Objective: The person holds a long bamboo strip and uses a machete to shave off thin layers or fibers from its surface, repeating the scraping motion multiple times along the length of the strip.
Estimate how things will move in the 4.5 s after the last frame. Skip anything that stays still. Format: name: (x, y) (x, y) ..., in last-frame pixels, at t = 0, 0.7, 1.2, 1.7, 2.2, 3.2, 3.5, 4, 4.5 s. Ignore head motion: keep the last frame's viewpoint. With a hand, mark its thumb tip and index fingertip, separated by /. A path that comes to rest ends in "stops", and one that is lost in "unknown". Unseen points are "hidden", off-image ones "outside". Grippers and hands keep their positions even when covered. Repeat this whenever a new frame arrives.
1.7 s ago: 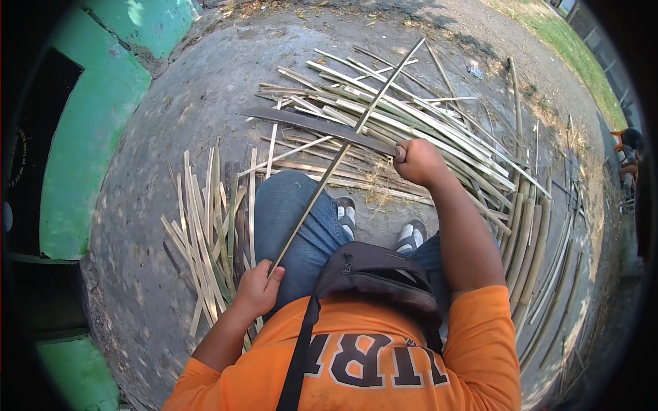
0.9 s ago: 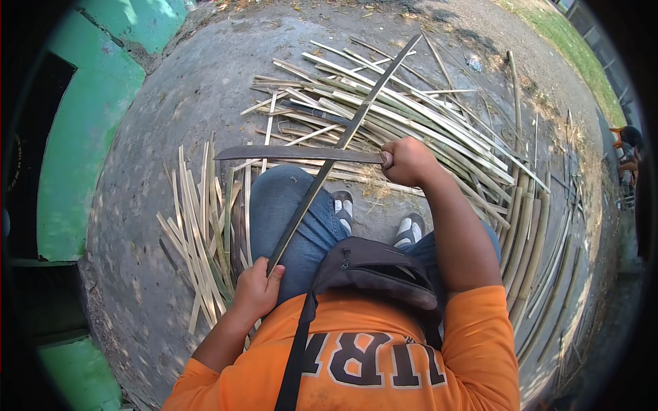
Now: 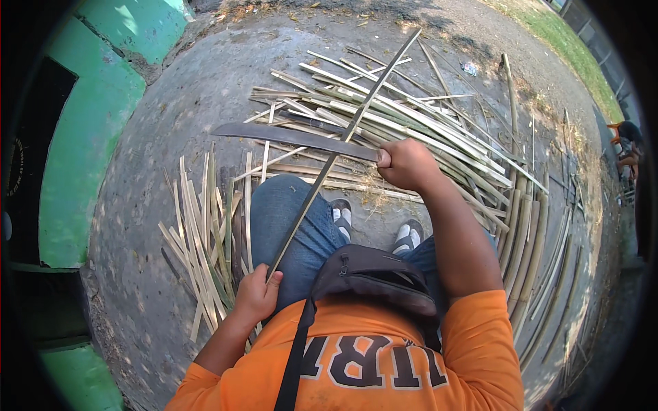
long bamboo strip: (337, 152) (341, 152) (343, 148) (345, 153) (339, 151) (338, 149) (334, 150) (331, 139) (332, 137)
machete with wooden handle: (308, 140) (296, 177) (368, 77) (294, 163) (303, 159) (296, 169) (314, 144) (328, 113) (332, 120)
right hand: (384, 157)/(389, 160) (370, 162)/(376, 165) (410, 134)/(411, 137) (378, 167)/(385, 167) (384, 163)/(387, 164) (378, 168)/(381, 171) (394, 155)/(396, 158) (397, 150)/(402, 149) (407, 144)/(411, 143)

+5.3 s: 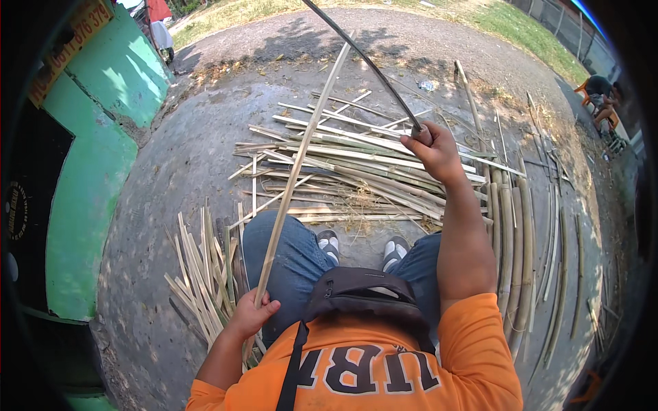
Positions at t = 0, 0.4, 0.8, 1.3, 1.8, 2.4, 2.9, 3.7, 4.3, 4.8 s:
long bamboo strip: (296, 166) (289, 156) (284, 156) (287, 163) (299, 171) (313, 178) (309, 182) (312, 188) (315, 187) (316, 171)
machete with wooden handle: (370, 64) (449, 100) (425, 128) (410, 103) (287, 199) (274, 226) (275, 201) (283, 216) (291, 214) (287, 199)
right hand: (405, 136)/(418, 141) (430, 127)/(436, 138) (414, 138)/(417, 146) (402, 139)/(410, 147) (358, 197)/(361, 191) (344, 215)/(346, 210) (344, 198)/(349, 200) (348, 198)/(353, 198) (356, 193)/(361, 193) (356, 191)/(361, 188)

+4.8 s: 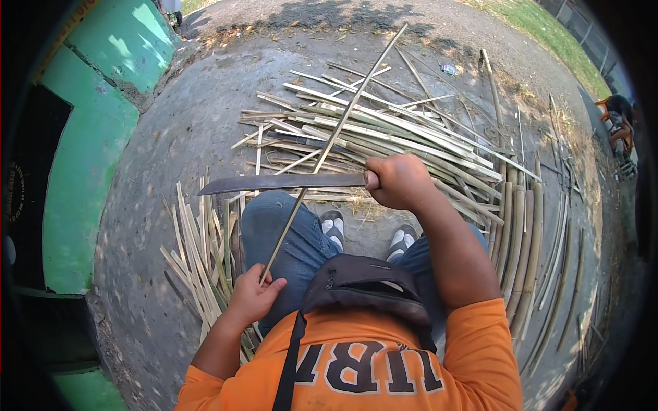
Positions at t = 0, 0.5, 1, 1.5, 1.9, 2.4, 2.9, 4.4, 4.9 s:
long bamboo strip: (327, 150) (324, 151) (325, 156) (338, 161) (332, 160) (330, 154) (329, 156) (331, 147) (329, 147)
machete with wooden handle: (293, 181) (292, 182) (294, 182) (331, 114) (294, 163) (293, 160) (309, 130) (374, 66) (328, 83)
right hand: (372, 177)/(378, 175) (369, 171)/(373, 170) (372, 176)/(374, 174) (390, 149)/(394, 152) (373, 168)/(376, 168) (368, 169)/(375, 167) (379, 157)/(381, 161) (392, 138)/(405, 144) (387, 147)/(396, 145)

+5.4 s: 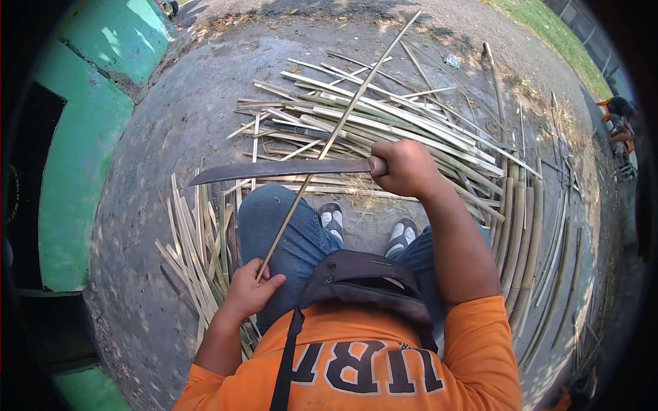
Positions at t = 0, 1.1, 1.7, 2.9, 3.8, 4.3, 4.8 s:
long bamboo strip: (332, 141) (330, 143) (329, 133) (329, 142) (341, 152) (339, 141) (323, 122)
machete with wooden handle: (293, 166) (290, 165) (295, 157) (292, 164) (282, 164) (443, 51) (450, 53)
left hand: (285, 276)/(266, 278) (285, 277)/(265, 278) (282, 277)/(264, 277) (286, 276)/(268, 277) (282, 280)/(264, 280) (278, 281)/(261, 278) (274, 295)/(260, 278)
right hand: (380, 165)/(385, 161) (374, 172)/(378, 167) (387, 155)/(391, 154) (376, 163)/(378, 162) (366, 165)/(372, 164) (427, 108)/(434, 121) (434, 103)/(440, 119)

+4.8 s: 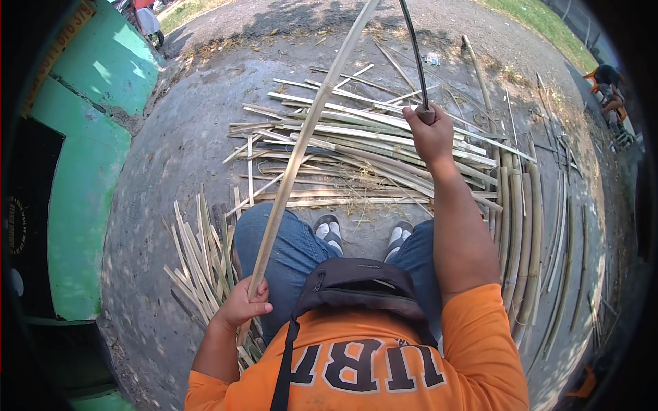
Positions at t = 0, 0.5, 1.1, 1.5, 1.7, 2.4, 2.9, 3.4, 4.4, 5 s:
long bamboo strip: (304, 139) (309, 142) (306, 143) (310, 155) (310, 158) (311, 162) (313, 164) (308, 160) (311, 158) (315, 161)
machete with wooden handle: (416, 53) (386, 58) (279, 182) (276, 201) (285, 157) (271, 209) (276, 208) (266, 205) (262, 216) (265, 231)
left hand: (275, 306)/(260, 291) (281, 294)/(264, 287) (284, 294)/(267, 287) (286, 295)/(274, 288) stops
right hand: (407, 106)/(417, 120) (394, 114)/(405, 121) (356, 173)/(360, 170) (353, 184)/(358, 182) (358, 168)/(360, 168) (339, 184)/(345, 183) (344, 182)/(351, 181) (338, 191)/(343, 188) (338, 197)/(339, 192) (342, 195)/(344, 192)

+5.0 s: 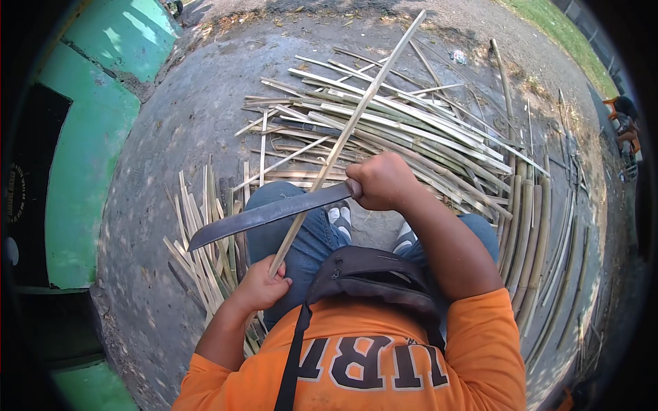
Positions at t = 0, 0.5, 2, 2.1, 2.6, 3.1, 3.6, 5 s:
machete with wooden handle: (280, 210) (281, 212) (288, 174) (281, 204) (284, 184) (299, 146) (308, 140) (303, 136)
right hand: (366, 181)/(367, 178) (359, 187)/(361, 182) (370, 170)/(373, 167) (366, 179)/(369, 176) (365, 176)/(368, 172) (378, 157)/(382, 156) (384, 152)/(388, 151) (379, 152)/(382, 151)

